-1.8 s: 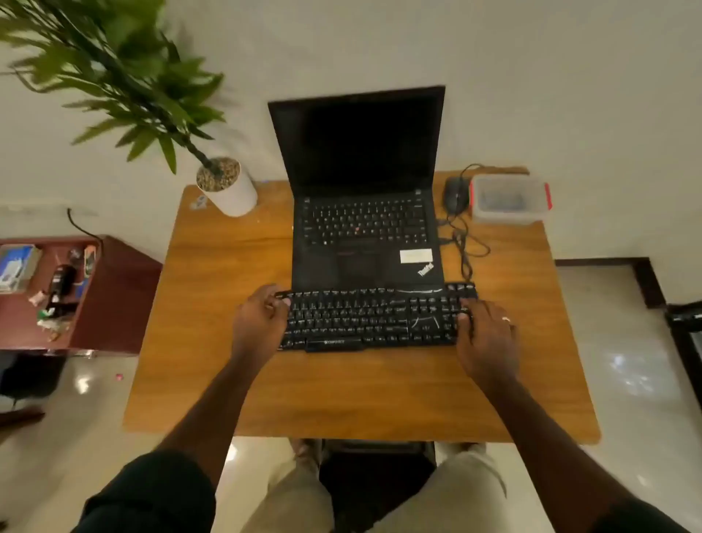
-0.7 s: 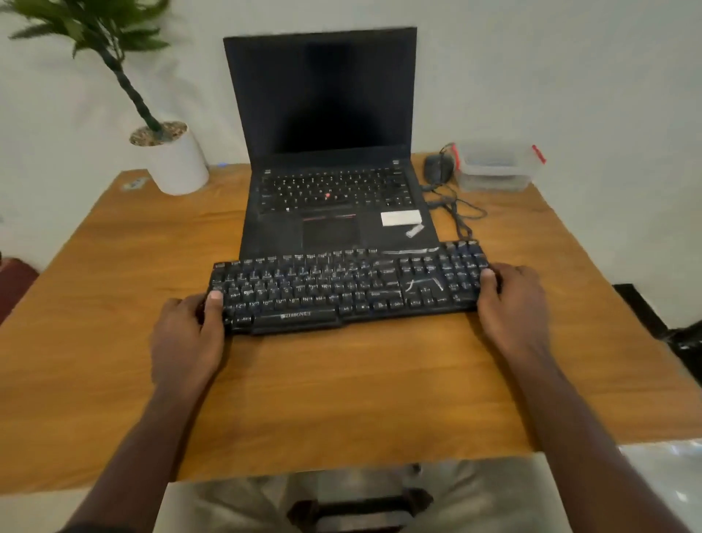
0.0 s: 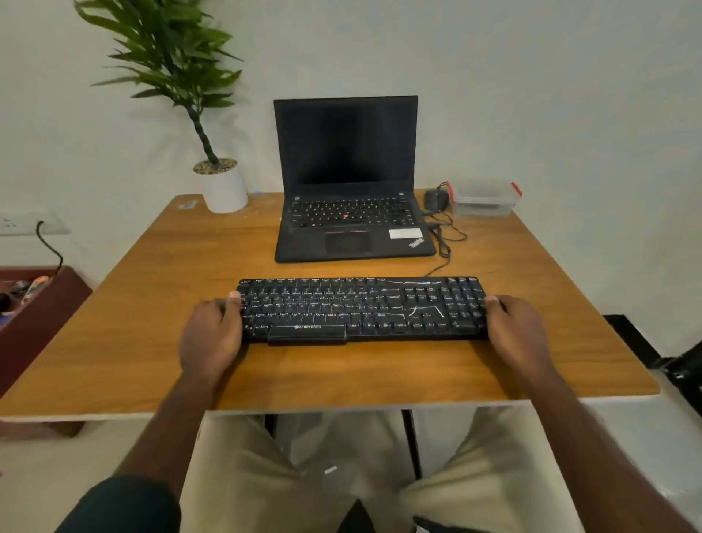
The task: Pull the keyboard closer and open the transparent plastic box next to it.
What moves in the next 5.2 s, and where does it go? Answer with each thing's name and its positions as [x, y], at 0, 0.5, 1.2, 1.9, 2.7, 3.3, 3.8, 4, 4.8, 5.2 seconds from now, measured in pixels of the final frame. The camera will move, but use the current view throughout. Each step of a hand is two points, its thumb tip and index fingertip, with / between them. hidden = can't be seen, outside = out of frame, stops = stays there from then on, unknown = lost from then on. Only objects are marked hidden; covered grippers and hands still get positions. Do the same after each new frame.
black external keyboard: [361, 309] [361, 328] [357, 330] [350, 338] stops
clear plastic box with red latches: [482, 201] [482, 201] [482, 201] [482, 201] [481, 200] [494, 255] [484, 266] stops
clear plastic lid: [484, 190] [484, 190] [484, 190] [484, 190] [481, 191] [495, 244] [485, 255] stops
left hand: [231, 290]/[236, 314] [226, 322]/[222, 330] [233, 313]/[222, 317] [436, 192]/[434, 202] [447, 191]/[453, 195] [449, 233]/[451, 251] [445, 247]/[450, 250] [449, 244]/[448, 255] [439, 244]/[440, 246] [453, 288]/[443, 237]
right hand: [493, 295]/[481, 318] [502, 313]/[491, 335] [496, 313]/[491, 325] [520, 207]/[517, 216] [511, 208]/[512, 209] [548, 252]/[538, 257] [536, 243]/[529, 268] [535, 248]/[529, 269] [516, 256]/[532, 243] [502, 282]/[502, 236]

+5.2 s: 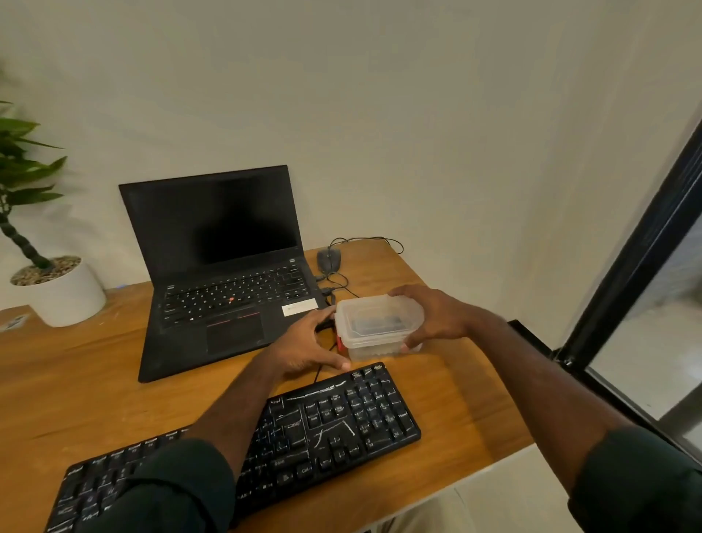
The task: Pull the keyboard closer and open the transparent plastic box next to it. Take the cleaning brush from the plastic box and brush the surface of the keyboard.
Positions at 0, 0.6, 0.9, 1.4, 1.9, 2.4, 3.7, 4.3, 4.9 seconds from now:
clear plastic lid: [378, 318] [375, 268] [382, 269] [385, 289] stops
black cleaning brush: hidden [377, 331] [377, 331] [377, 331] [374, 330] [337, 320] [237, 408] [189, 418] [77, 438]
left hand: [353, 368]/[336, 308] [345, 307]/[336, 301] [334, 291]/[335, 301] [337, 290]/[338, 295] [323, 293]/[324, 299] [230, 364]/[237, 362] [96, 517]/[84, 465] outside/[86, 468] outside/[88, 466]
right hand: [400, 347]/[391, 296] [409, 261]/[402, 269] [415, 262]/[411, 268] [411, 279]/[423, 277] [378, 339]/[364, 319] [349, 305]/[324, 300] [225, 409]/[224, 411] [180, 435]/[196, 403] [61, 456]/[63, 427]

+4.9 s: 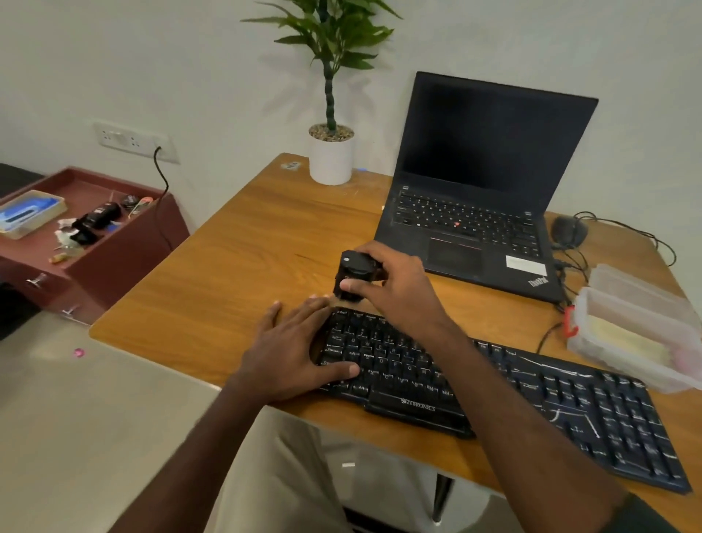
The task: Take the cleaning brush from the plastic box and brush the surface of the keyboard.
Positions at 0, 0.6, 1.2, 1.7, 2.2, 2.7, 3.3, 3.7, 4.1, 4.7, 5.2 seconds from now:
black cleaning brush: [354, 276] [348, 281] [331, 285] [333, 283] [378, 268] [374, 287] [374, 280] [380, 286] [392, 291] [419, 295] [415, 297]
left hand: [357, 366]/[334, 298] [358, 365]/[338, 302] [357, 365]/[335, 305] [355, 360]/[336, 302] [354, 364]/[335, 291] [368, 374]/[349, 292] stops
right hand: [342, 282]/[348, 262] [338, 283]/[345, 264] [317, 289]/[327, 269] [321, 286]/[330, 267] [367, 269]/[375, 251] [363, 291]/[370, 270] [364, 283]/[373, 266] [367, 287]/[377, 270] [383, 293]/[388, 268] [410, 297]/[415, 272] [407, 301]/[407, 275]

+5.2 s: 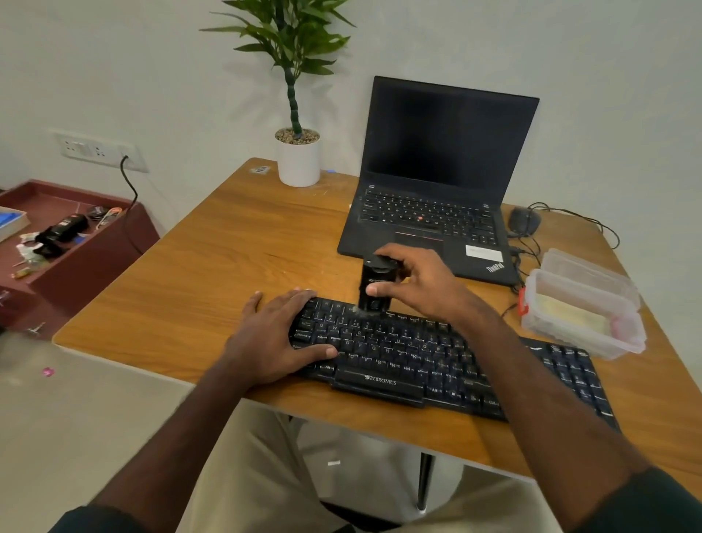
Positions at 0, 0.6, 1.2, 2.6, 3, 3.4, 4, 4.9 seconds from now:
black external keyboard: [441, 360] [441, 360] [441, 360] [441, 360] [441, 360] [445, 362] [407, 356] [408, 358]
black cleaning brush: [377, 285] [406, 291] [394, 289] [438, 288] [442, 290] [446, 298] [437, 300] [413, 285]
left hand: [333, 347]/[315, 289] [332, 347]/[315, 289] [332, 347]/[315, 290] [333, 349]/[316, 290] [333, 348]/[315, 290] [430, 411]/[416, 303] [385, 402]/[381, 302] [387, 402]/[382, 302]
right hand: [369, 289]/[368, 265] [400, 292]/[397, 268] [386, 293]/[384, 267] [430, 291]/[433, 267] [434, 293]/[438, 268] [434, 304]/[438, 275] [429, 305]/[429, 277] [402, 287]/[409, 262]

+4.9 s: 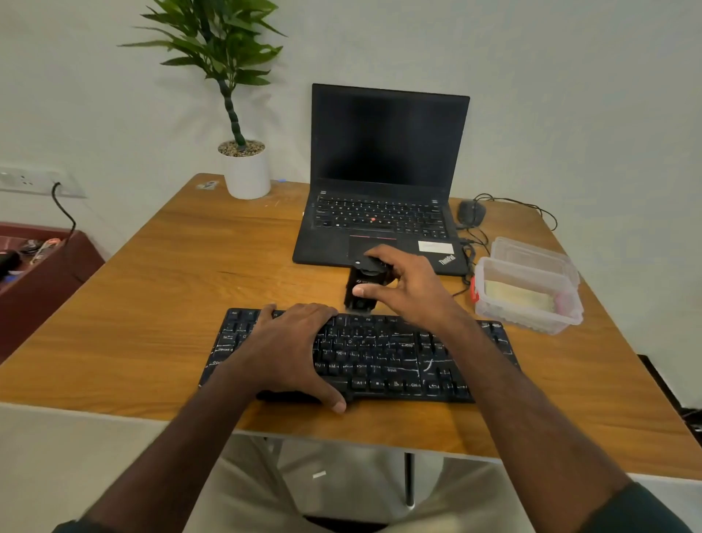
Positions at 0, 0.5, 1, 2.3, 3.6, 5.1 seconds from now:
black external keyboard: [364, 356] [364, 356] [364, 356] [364, 356] [364, 356] [330, 350]
black cleaning brush: [365, 286] [396, 296] [442, 292] [454, 297] [455, 306] [405, 297]
left hand: [349, 405]/[339, 306] [349, 406]/[338, 306] [349, 406]/[338, 306] [416, 416]/[402, 310] [411, 408]/[394, 308] [381, 400]/[371, 303]
right hand: [355, 289]/[359, 264] [385, 299]/[388, 272] [433, 296]/[431, 265] [446, 304]/[447, 275] [448, 312]/[449, 287] [395, 304]/[395, 275]

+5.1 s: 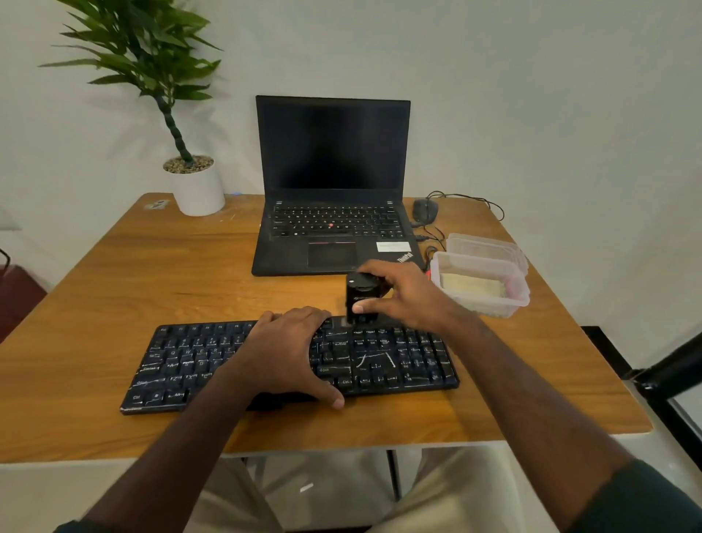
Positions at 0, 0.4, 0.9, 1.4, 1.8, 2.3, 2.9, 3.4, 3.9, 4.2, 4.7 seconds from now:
black external keyboard: [293, 360] [277, 360] [271, 358] [271, 358] [271, 358] [271, 358] [271, 358] [288, 364] stops
black cleaning brush: [363, 299] [395, 294] [400, 296] [410, 291] [409, 289] [379, 282] [405, 290] [408, 280] [356, 298] [395, 289] [290, 300]
left hand: [348, 402]/[332, 308] [330, 401]/[317, 306] [376, 393]/[357, 303] [374, 396]/[356, 305] [375, 393]/[354, 303] [376, 391]/[354, 301] [376, 392]/[354, 303] [398, 390]/[365, 299] [296, 399]/[267, 311] [293, 396]/[265, 310] [178, 394]/[151, 338]
right hand: [355, 306]/[352, 278] [389, 300]/[391, 275] [392, 302]/[394, 275] [400, 297]/[402, 269] [400, 294]/[402, 266] [367, 287]/[374, 262] [399, 294]/[402, 267] [397, 285]/[403, 259] [348, 304]/[345, 277] [386, 293]/[389, 265] [281, 306]/[284, 281]

